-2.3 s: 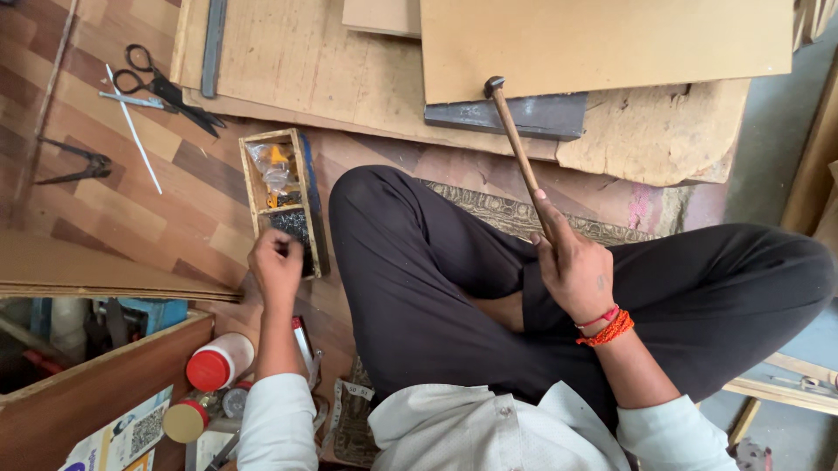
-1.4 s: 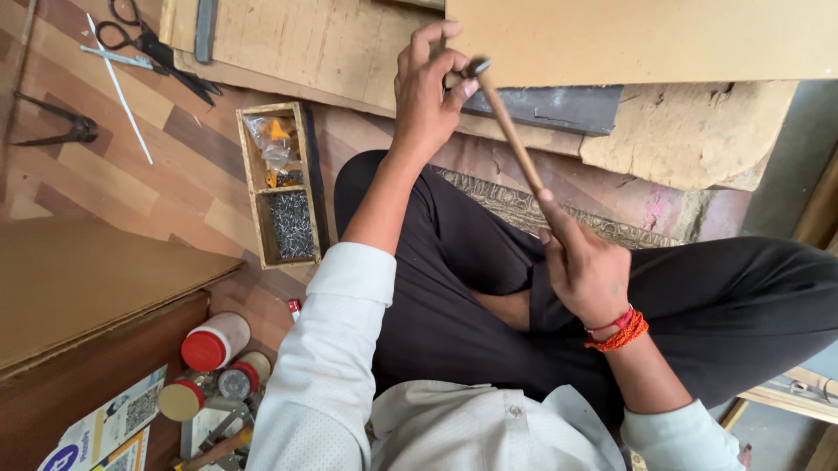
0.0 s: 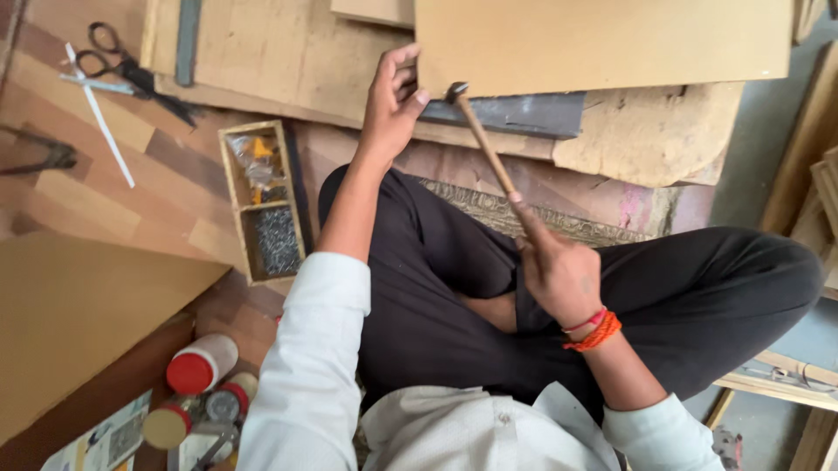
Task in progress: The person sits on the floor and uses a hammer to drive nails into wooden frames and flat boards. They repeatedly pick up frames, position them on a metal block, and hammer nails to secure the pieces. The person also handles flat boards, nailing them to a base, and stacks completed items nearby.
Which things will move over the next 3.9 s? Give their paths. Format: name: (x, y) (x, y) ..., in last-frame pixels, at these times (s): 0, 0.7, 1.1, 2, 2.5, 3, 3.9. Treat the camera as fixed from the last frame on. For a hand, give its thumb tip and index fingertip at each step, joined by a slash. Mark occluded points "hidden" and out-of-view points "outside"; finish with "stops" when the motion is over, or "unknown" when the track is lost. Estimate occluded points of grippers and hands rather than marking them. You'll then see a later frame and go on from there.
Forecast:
wooden-handled hammer: (503, 177) (546, 178) (542, 180) (552, 167) (541, 157) (574, 148) (537, 175)
tan fibreboard sheet: (602, 43) (571, 41) (571, 41) (571, 41) (570, 51) (571, 47) (566, 34)
left hand: (424, 94)/(415, 48) (367, 86)/(348, 59) (284, 244)/(279, 238) (424, 97)/(427, 88) (481, 92)/(476, 84) (455, 83)/(470, 41) (468, 94)/(473, 42)
right hand: (525, 244)/(520, 201) (553, 251)/(566, 210) (545, 251)/(561, 211) (554, 244)/(572, 203) (557, 234)/(566, 191) (571, 231)/(590, 209) (554, 244)/(558, 199)

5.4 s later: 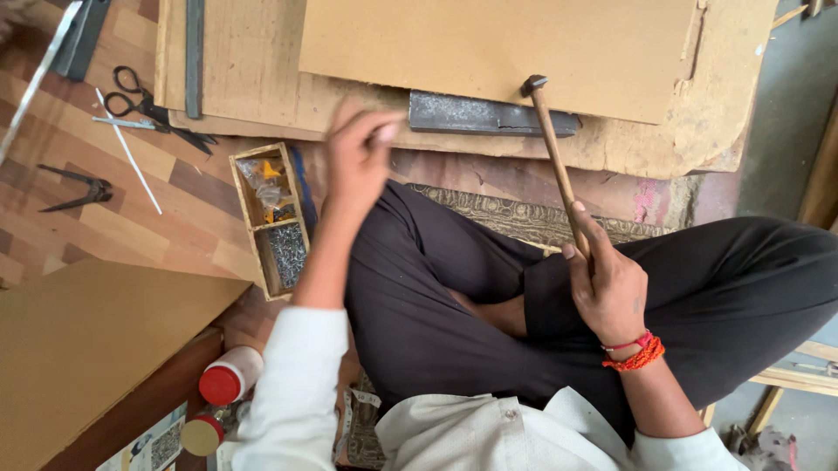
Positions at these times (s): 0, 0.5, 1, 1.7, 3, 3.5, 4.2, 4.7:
wooden-handled hammer: (560, 177) (546, 162) (552, 169) (562, 178) (561, 216) (565, 194) (561, 166) (598, 167)
tan fibreboard sheet: (495, 47) (492, 55) (489, 40) (488, 42) (437, 38) (437, 38) (434, 29) (434, 22)
left hand: (388, 132)/(395, 117) (485, 99)/(478, 94) (455, 89)/(470, 54) (469, 88)/(480, 77) (292, 249)/(287, 245) (485, 85)/(476, 77) (467, 88)/(484, 57) (468, 87)/(481, 49)
right hand: (567, 247)/(580, 205) (565, 239)/(572, 199) (573, 246)/(573, 204) (574, 251)/(582, 210) (577, 283)/(584, 244) (580, 265)/(589, 227) (575, 242)/(583, 208) (593, 242)/(607, 215)

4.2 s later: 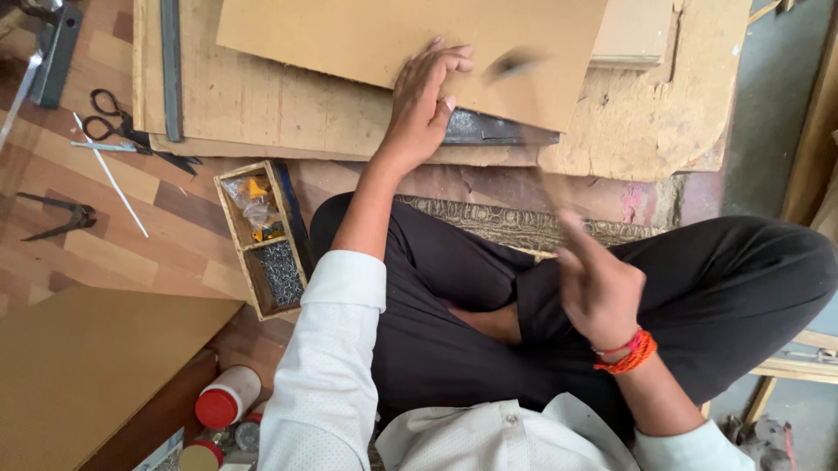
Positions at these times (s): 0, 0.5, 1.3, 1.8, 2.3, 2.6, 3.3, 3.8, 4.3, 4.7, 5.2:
wooden-handled hammer: (547, 177) (583, 178) (521, 320) (520, 314) (521, 319) (515, 311) (573, 224) (604, 207) (576, 202) (606, 215) (553, 206)
tan fibreboard sheet: (412, 46) (412, 42) (452, 0) (402, 15) (441, 49) (441, 49) (441, 49) (400, 58) (401, 55) (400, 53) (396, 64)
left hand: (450, 99)/(465, 68) (451, 99)/(462, 61) (262, 62)/(261, 62) (460, 175)/(457, 161) (286, 195)/(287, 199) (291, 276)/(286, 262) (273, 222)/(267, 213) (503, 114)/(494, 110) (501, 122)/(491, 119) (474, 111)/(498, 79) (472, 111)/(491, 67)
right hand: (565, 251)/(570, 218) (582, 251)/(594, 225) (525, 343)/(520, 304) (522, 343)/(518, 299) (522, 348)/(517, 302) (515, 346)/(508, 297) (569, 292)/(579, 242) (591, 290)/(627, 243) (586, 271)/(598, 241) (598, 272)/(614, 251) (570, 274)/(571, 233)

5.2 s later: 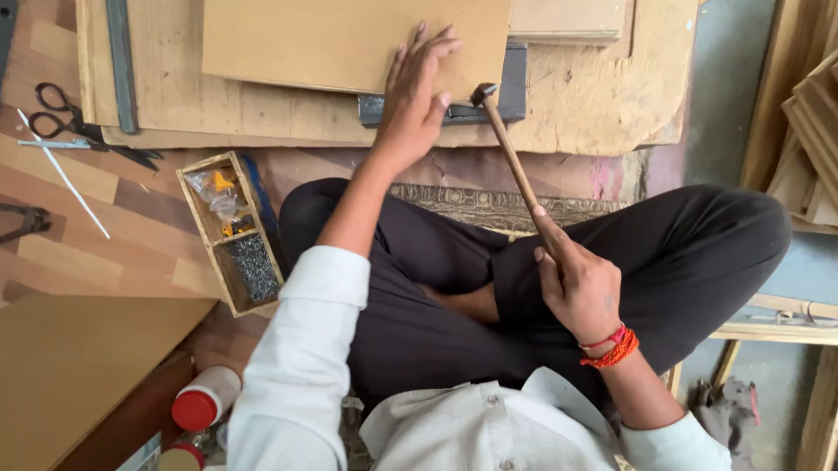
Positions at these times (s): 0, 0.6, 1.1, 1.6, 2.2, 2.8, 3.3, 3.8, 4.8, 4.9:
wooden-handled hammer: (522, 183) (530, 176) (512, 177) (503, 175) (534, 154) (514, 164) (508, 176) (494, 185) (488, 172) (488, 172)
tan fibreboard sheet: (356, 42) (394, 46) (394, 46) (394, 46) (391, 54) (404, 60) stops
left hand: (439, 93)/(456, 46) (252, 177)/(239, 158) (260, 266)/(255, 260) (407, 97)/(402, 93) (427, 102)/(424, 87) (401, 98)/(403, 104) (265, 165)/(245, 135) (263, 264)/(258, 255) (245, 266)/(238, 266) (237, 258)/(234, 256)
right hand: (542, 249)/(541, 208) (541, 247)/(547, 207) (529, 247)/(532, 208) (519, 245)/(522, 206) (537, 237)/(552, 208) (539, 233)/(531, 189) (530, 245)/(532, 207) (519, 251)/(517, 214) (511, 232)/(510, 194) (511, 232)/(509, 200)

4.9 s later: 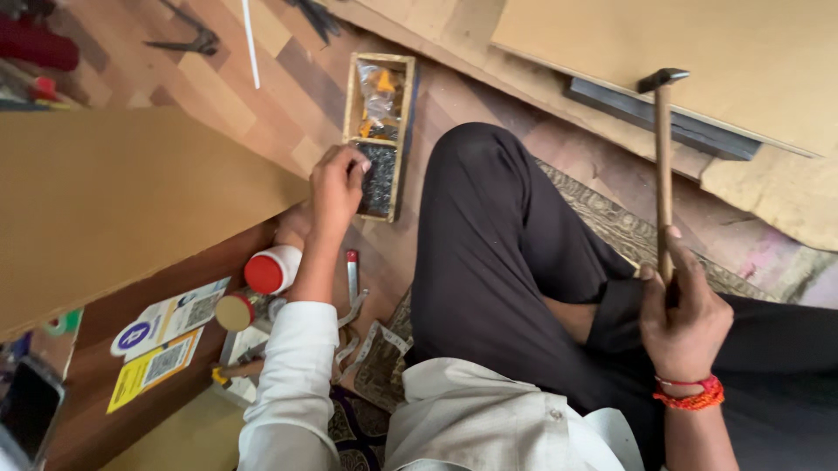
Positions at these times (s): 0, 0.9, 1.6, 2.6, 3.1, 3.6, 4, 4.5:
wooden-handled hammer: (664, 196) (632, 174) (690, 175) (661, 168) (661, 208) (674, 209) (660, 183) (650, 184)
tan fibreboard sheet: (683, 55) (685, 46) (686, 39) (683, 38) (733, 17) (833, 42) (828, 50) (822, 60)
left hand: (363, 161)/(362, 158) (592, 80)/(583, 72) (606, 89)/(599, 79) (531, 43)/(523, 38) (558, 55)/(551, 48) (592, 49)/(591, 41) (583, 53)/(585, 48) (577, 56)/(581, 47)
right hand: (651, 267)/(673, 235) (631, 257)/(647, 223) (665, 269)/(702, 241) (661, 256)/(677, 224) (648, 284)/(674, 249) (658, 283)/(687, 249) (652, 264)/(678, 227) (641, 261)/(665, 223)

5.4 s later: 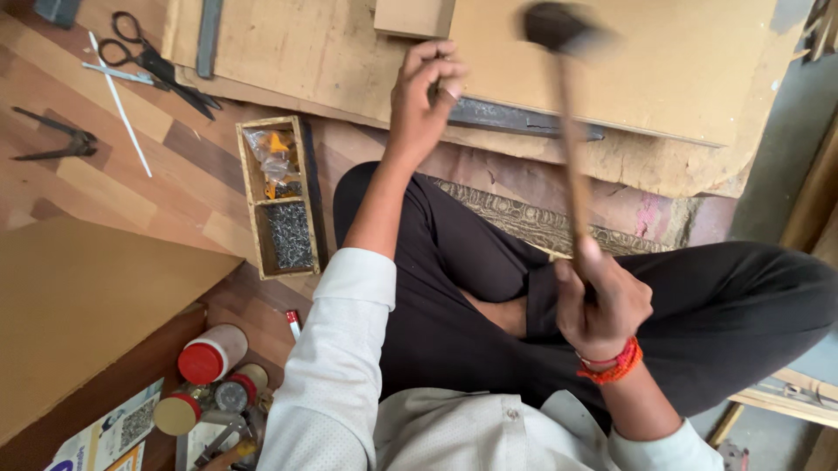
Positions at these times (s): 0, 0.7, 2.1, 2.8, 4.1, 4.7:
wooden-handled hammer: (576, 170) (532, 263) (538, 317) (538, 317) (542, 228) (539, 164)
tan fibreboard sheet: (606, 60) (603, 47) (571, 5) (647, 45) (610, 48) (608, 58)
left hand: (462, 85)/(461, 76) (458, 86)/(437, 46) (392, 155)/(384, 129) (355, 50)/outside (298, 188)/(294, 177) (468, 91)/(459, 82)
right hand: (566, 247)/(590, 227) (548, 320)/(550, 272) (571, 138)/(593, 101) (633, 233)/(624, 226) (550, 287)/(564, 229) (560, 234)/(563, 198)

